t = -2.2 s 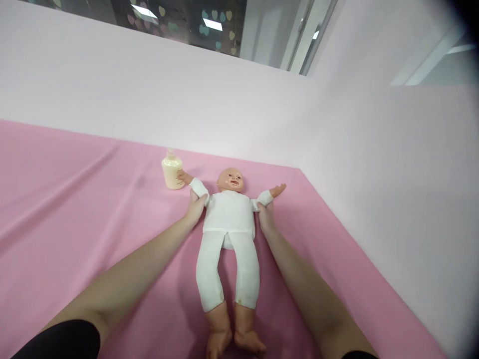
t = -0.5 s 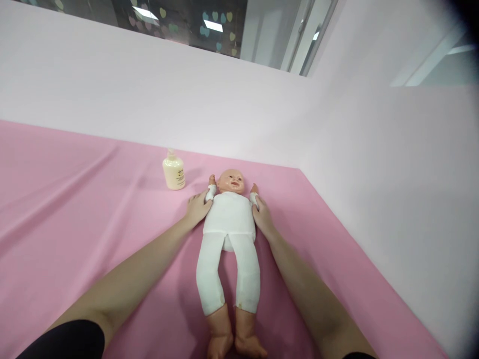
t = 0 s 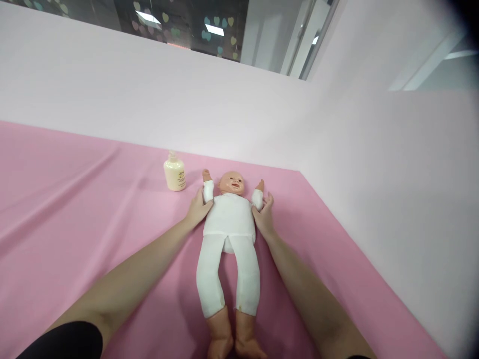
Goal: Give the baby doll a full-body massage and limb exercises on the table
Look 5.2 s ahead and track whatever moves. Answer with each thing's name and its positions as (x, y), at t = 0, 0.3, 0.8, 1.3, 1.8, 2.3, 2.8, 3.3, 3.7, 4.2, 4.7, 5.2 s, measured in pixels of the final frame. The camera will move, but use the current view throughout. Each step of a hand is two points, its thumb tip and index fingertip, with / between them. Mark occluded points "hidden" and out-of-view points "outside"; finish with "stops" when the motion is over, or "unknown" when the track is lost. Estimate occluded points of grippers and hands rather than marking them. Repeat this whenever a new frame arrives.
left hand: (212, 200)/(206, 185) (216, 200)/(212, 193) (222, 208)/(221, 196) (211, 200)/(208, 184) (209, 200)/(210, 191) (221, 207)/(218, 194) (215, 199)/(210, 183) (211, 200)/(211, 191) (213, 199)/(205, 183) (221, 211)/(222, 198) (214, 198)/(207, 182) (211, 200)/(211, 189)
right hand: (254, 205)/(268, 193) (252, 208)/(269, 192) (247, 212)/(251, 198) (254, 206)/(259, 192) (253, 207)/(256, 195) (249, 210)/(262, 194) (253, 205)/(263, 190) (255, 206)/(257, 193) (254, 205)/(266, 192) (248, 212)/(256, 196) (254, 205)/(263, 191) (254, 206)/(257, 194)

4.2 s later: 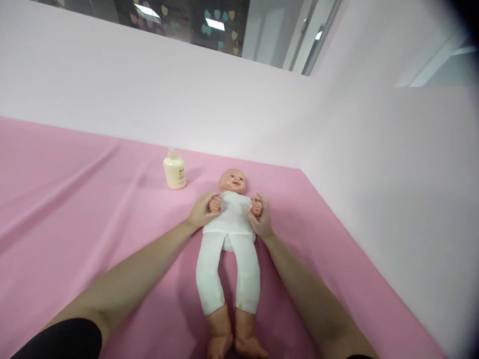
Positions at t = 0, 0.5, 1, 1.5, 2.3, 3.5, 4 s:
left hand: (221, 209)/(222, 196) (214, 196)/(207, 179) (211, 197)/(211, 187) (220, 204)/(213, 182) (210, 198)/(207, 184) (216, 198)/(208, 180) (209, 198)/(209, 187)
right hand: (249, 211)/(257, 194) (254, 203)/(264, 189) (254, 204)/(258, 192) (253, 206)/(266, 190) (255, 204)/(258, 189) (253, 203)/(262, 188) (255, 202)/(256, 195)

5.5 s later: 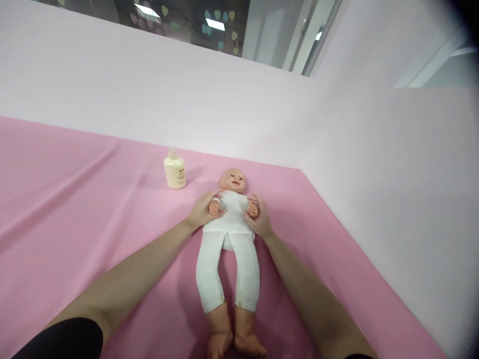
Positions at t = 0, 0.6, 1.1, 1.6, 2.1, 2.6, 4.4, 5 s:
left hand: (225, 209)/(221, 189) (212, 197)/(206, 183) (215, 197)/(203, 178) (218, 202)/(217, 184) (211, 198)/(209, 184) (216, 199)/(204, 179) (215, 196)/(209, 180) (209, 196)/(208, 185)
right hand: (245, 212)/(254, 193) (255, 203)/(260, 190) (252, 203)/(268, 189) (249, 208)/(256, 192) (254, 204)/(258, 191) unknown

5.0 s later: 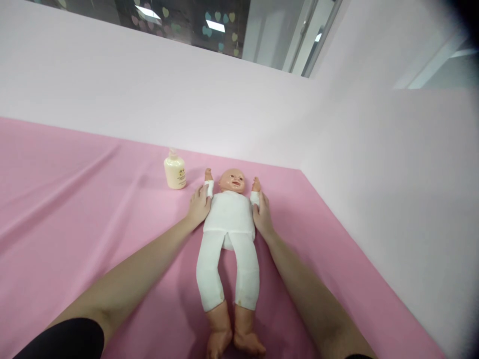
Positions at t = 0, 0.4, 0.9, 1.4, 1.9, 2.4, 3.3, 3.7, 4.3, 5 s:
left hand: (209, 196)/(208, 185) (210, 196)/(208, 188) (211, 197)/(207, 190) (218, 200)/(211, 184) (217, 198)/(215, 186) (210, 196)/(209, 185) (221, 204)/(218, 190) (214, 196)/(209, 179) (211, 197)/(209, 188) (218, 201)/(210, 182)

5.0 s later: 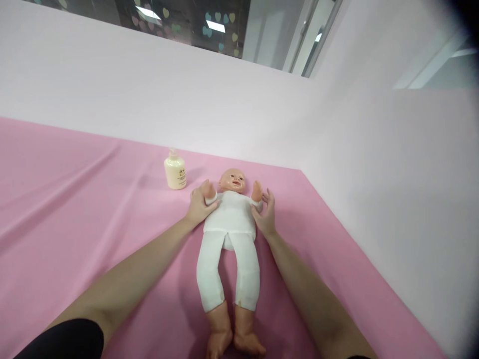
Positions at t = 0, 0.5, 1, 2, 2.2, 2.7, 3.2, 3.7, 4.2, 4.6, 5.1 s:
left hand: (219, 202)/(211, 182) (214, 196)/(207, 179) (212, 198)/(210, 187) (216, 198)/(210, 181) (212, 196)/(204, 178) (211, 198)/(209, 188) (220, 203)/(215, 188) (224, 209)/(222, 198) stops
right hand: (252, 205)/(266, 189) (254, 204)/(264, 189) (255, 205)/(258, 191) (252, 205)/(261, 190) (254, 203)/(265, 189) (255, 205)/(260, 191) (251, 206)/(263, 190) (244, 212)/(245, 208) stops

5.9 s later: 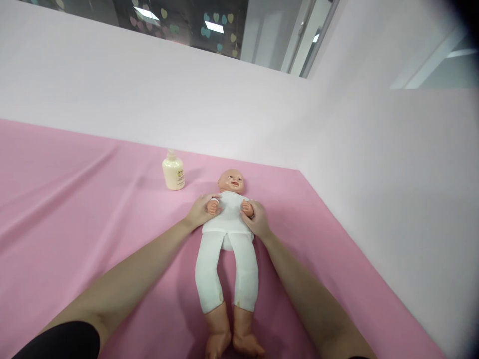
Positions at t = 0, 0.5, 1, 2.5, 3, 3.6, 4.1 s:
right hand: (242, 212)/(243, 209) (242, 212)/(243, 208) (243, 211)/(243, 208) (277, 210)/(282, 207) (253, 257)/(246, 250) (263, 294)/(242, 283) (253, 217)/(239, 222)

